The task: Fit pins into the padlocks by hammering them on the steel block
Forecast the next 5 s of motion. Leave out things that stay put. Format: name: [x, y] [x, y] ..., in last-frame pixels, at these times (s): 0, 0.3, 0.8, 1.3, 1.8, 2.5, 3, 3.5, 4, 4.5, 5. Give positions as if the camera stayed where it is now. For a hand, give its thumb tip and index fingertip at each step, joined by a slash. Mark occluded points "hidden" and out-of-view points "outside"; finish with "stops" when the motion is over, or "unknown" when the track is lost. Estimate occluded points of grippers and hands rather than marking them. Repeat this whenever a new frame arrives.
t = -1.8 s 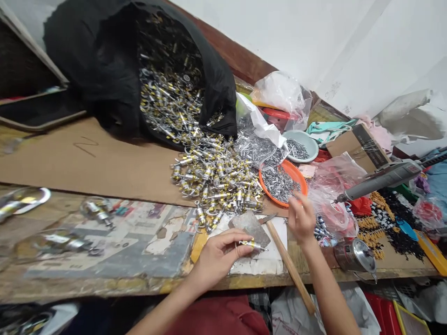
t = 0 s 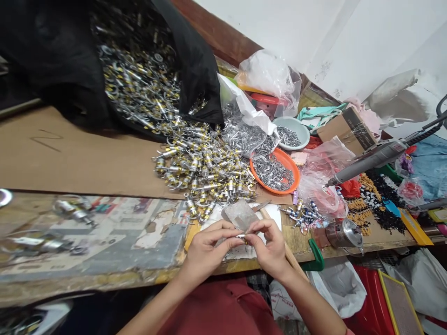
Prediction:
left hand: [240, 238]/[245, 237] [238, 237]/[238, 240] [238, 239]/[241, 243] [241, 243]/[238, 220] [237, 240]/[234, 220] [240, 236]/[236, 213] stops
right hand: [250, 234]/[252, 232] [251, 254]/[240, 251] [252, 256]/[237, 251] [244, 245]/[238, 238] [285, 177]/[284, 177] [280, 181]/[275, 179] [250, 229]/[245, 224] [242, 232]/[236, 229] [284, 212]/[288, 196] unknown

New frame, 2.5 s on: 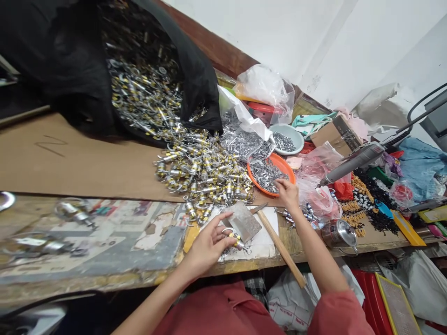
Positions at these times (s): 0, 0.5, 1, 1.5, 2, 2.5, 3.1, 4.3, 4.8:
hammer with wooden handle: [279, 245] [279, 245] [279, 245] [279, 245] [279, 245] [279, 245] [279, 245] [269, 253] [273, 255]
right hand: [275, 183]/[271, 182] [247, 228]/[242, 224] [239, 233]/[233, 230] [279, 210]/[282, 196] unknown

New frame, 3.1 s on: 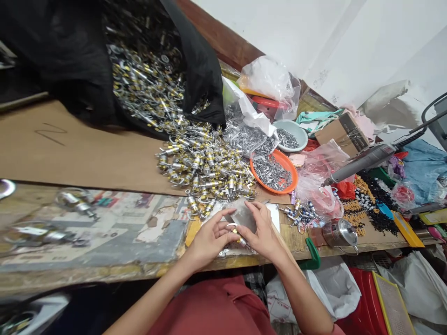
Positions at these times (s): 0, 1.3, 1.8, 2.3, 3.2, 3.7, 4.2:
hammer with wooden handle: [281, 240] [273, 251] [276, 253] [286, 238] [290, 239] stops
silver and gold padlock: [237, 234] [238, 237] [238, 236] [241, 230] [246, 228] [244, 229] [248, 231]
left hand: [238, 234]/[235, 212] [239, 236]/[235, 211] [240, 235]/[233, 210] [236, 230]/[235, 230] [238, 231]/[242, 229] stops
right hand: [238, 227]/[245, 201] [273, 253]/[264, 234] [275, 258]/[268, 240] [279, 220]/[275, 214] [280, 178]/[276, 177] unknown

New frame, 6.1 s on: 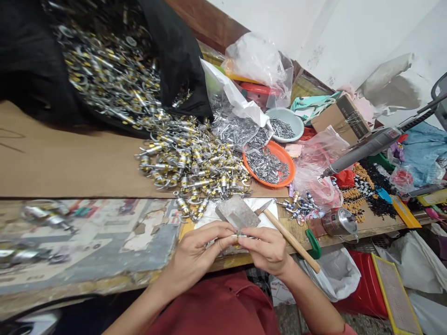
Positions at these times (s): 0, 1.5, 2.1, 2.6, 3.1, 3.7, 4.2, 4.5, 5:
silver and gold padlock: [237, 238] [232, 233] [228, 229] [228, 230] [228, 229] [231, 232] stops
left hand: [232, 237]/[237, 241] [231, 228]/[221, 202] [229, 227]/[224, 203] [229, 228]/[225, 204] [230, 229]/[225, 205] [229, 230]/[235, 220] [228, 230]/[235, 225] stops
right hand: [246, 243]/[235, 243] [234, 224]/[230, 226] [232, 236]/[226, 237] [230, 238]/[231, 241] [232, 239]/[229, 239] [245, 234]/[232, 237] [246, 234]/[233, 239] stops

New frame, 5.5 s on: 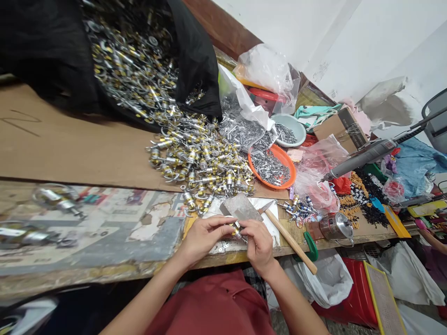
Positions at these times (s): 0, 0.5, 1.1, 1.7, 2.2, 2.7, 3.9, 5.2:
silver and gold padlock: [237, 229] [237, 230] [238, 234] [238, 237] [239, 234] [236, 228] [234, 233] [233, 241]
left hand: [234, 227]/[238, 222] [234, 227]/[238, 222] [235, 229]/[238, 229] [235, 231]/[237, 229] [239, 228]/[229, 218] [238, 229]/[233, 213] [234, 237]/[235, 203] [234, 245]/[242, 239]
right hand: [251, 233]/[238, 235] [252, 233]/[239, 234] [251, 233]/[239, 234] [259, 225]/[256, 221] [253, 217]/[246, 216] [248, 222]/[234, 216] [244, 232]/[233, 236] [241, 239]/[235, 243]

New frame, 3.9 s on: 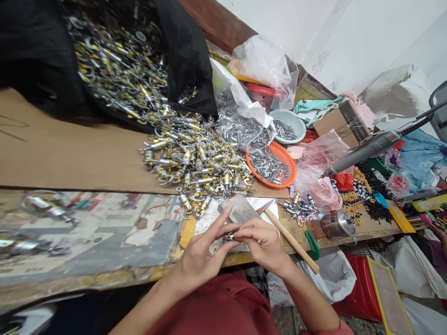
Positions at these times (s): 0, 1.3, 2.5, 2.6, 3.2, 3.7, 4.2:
silver and gold padlock: [231, 236] [230, 244] [225, 250] [224, 247] [238, 235] stops
left hand: [231, 240]/[231, 204] [231, 248]/[239, 242] [223, 243]/[223, 248] [226, 237]/[226, 239] [236, 229]/[232, 205] [235, 229]/[228, 203] [236, 229]/[229, 202]
right hand: [241, 234]/[230, 239] [239, 243]/[232, 246] [240, 263]/[223, 260] [239, 256]/[225, 252] [277, 191]/[269, 190] [280, 183]/[273, 180] [277, 181]/[274, 176]

